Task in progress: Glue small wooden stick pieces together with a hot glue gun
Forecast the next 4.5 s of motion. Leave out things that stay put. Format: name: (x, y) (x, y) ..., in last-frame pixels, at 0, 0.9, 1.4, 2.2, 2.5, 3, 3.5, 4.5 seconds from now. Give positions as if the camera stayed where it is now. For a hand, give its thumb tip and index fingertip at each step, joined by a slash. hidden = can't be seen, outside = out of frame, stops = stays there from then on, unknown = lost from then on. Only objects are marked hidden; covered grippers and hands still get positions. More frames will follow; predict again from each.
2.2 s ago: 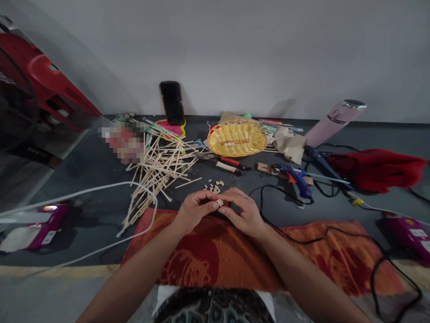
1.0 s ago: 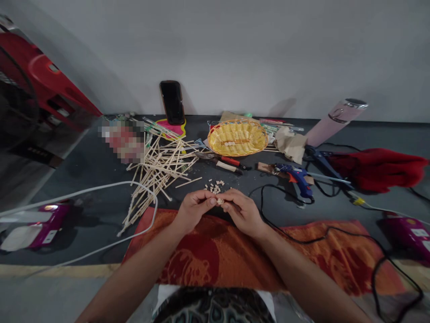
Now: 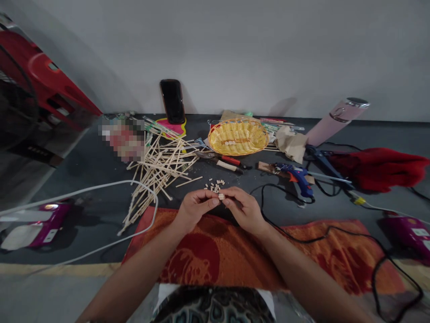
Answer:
small glued bundle of wooden pieces: (221, 196) (221, 196) (229, 191) (221, 201) stops
left hand: (219, 200)/(220, 198) (218, 200)/(219, 202) (214, 196)/(215, 207) (218, 199)/(220, 204) stops
right hand: (225, 201)/(220, 194) (226, 200)/(219, 194) (234, 192)/(227, 189) (221, 206)/(220, 199) (222, 206)/(220, 197) (223, 203)/(218, 199) stops

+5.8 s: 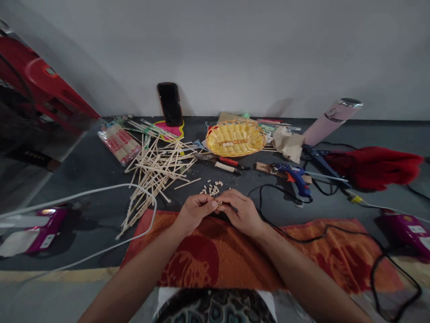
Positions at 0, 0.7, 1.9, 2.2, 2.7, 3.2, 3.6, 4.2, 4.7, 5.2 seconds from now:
left hand: (217, 203)/(219, 208) (216, 202)/(218, 206) (216, 201)/(218, 200) (216, 201)/(220, 199) (217, 201)/(220, 200) (216, 200)/(219, 203) (216, 201)/(218, 203) (217, 204)/(216, 205) (218, 205)/(219, 202) (219, 204)/(220, 203)

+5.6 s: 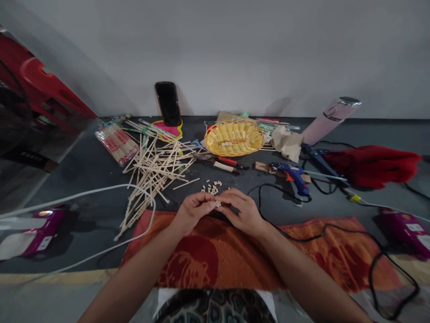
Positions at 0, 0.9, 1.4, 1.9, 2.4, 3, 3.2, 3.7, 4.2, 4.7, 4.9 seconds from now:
small glued bundle of wooden pieces: (218, 204) (216, 209) (231, 183) (237, 143) stops
left hand: (216, 203)/(217, 203) (215, 206)/(212, 210) (206, 190)/(210, 190) (207, 191)/(211, 194) (211, 193)/(214, 196) (210, 192)/(213, 195) (201, 186)/(205, 188) (192, 182)/(193, 176) (190, 182)/(190, 174) (194, 180)/(194, 180) (199, 180)/(199, 181)
right hand: (220, 208)/(214, 200) (217, 208)/(212, 204) (232, 187)/(229, 180) (238, 143)/(236, 143) (235, 144)/(235, 142) (234, 145)/(232, 140) (234, 144)/(232, 139) (220, 194)/(207, 192) (240, 198)/(228, 194) (242, 201)/(230, 198) (242, 199)/(232, 195)

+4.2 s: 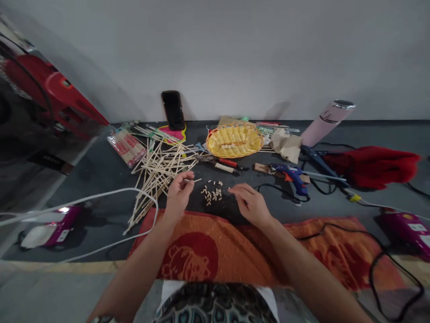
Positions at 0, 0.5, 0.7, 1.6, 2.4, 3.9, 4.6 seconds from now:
left hand: (192, 182)/(192, 174) (196, 180)/(196, 181) (201, 180)/(201, 181) (206, 191)/(205, 191) (223, 200)/(224, 201) (218, 198)/(223, 195) (224, 204)/(224, 206)
right hand: (239, 197)/(227, 193) (240, 199)/(229, 197) (240, 197)/(230, 194) (237, 198)/(232, 200) (231, 201)/(228, 203) (232, 197)/(229, 198) (236, 200)/(227, 195)

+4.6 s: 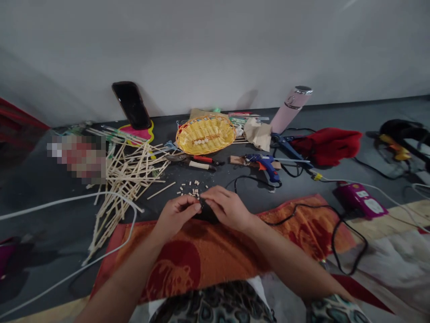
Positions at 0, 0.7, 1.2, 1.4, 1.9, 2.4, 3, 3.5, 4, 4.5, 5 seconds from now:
short cut wooden stick pieces: (200, 200) (196, 198) (190, 193) (187, 191) stops
blue hot glue gun: (265, 163) (254, 169) (243, 174) (238, 177) (228, 185) (225, 187) (225, 187) (225, 187) (225, 188) (225, 188) (253, 162)
left hand: (199, 206)/(200, 208) (193, 200)/(195, 197) (189, 196)/(191, 194) (186, 193)/(188, 190) stops

